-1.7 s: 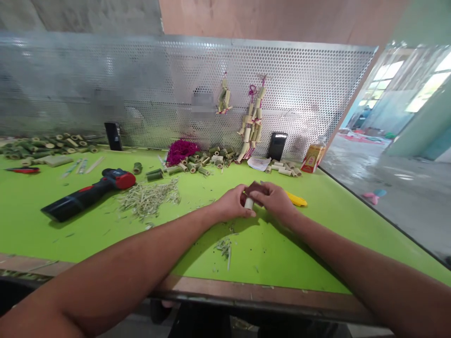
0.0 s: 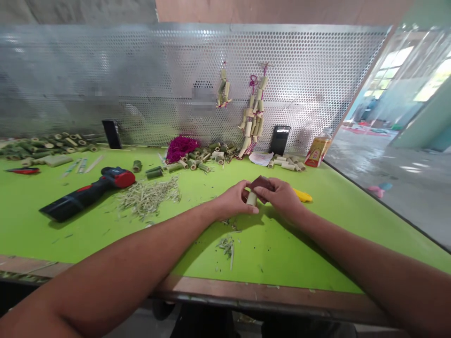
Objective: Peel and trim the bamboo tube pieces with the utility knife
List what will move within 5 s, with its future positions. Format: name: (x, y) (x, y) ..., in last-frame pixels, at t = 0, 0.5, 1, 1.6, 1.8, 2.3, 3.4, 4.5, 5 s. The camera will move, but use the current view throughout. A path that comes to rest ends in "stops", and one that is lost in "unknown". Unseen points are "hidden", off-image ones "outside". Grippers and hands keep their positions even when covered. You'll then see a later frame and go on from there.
brown sandpaper piece: (261, 185) (262, 185) (258, 191) (262, 185) (258, 187) (256, 190) (263, 186) (259, 191) (256, 194)

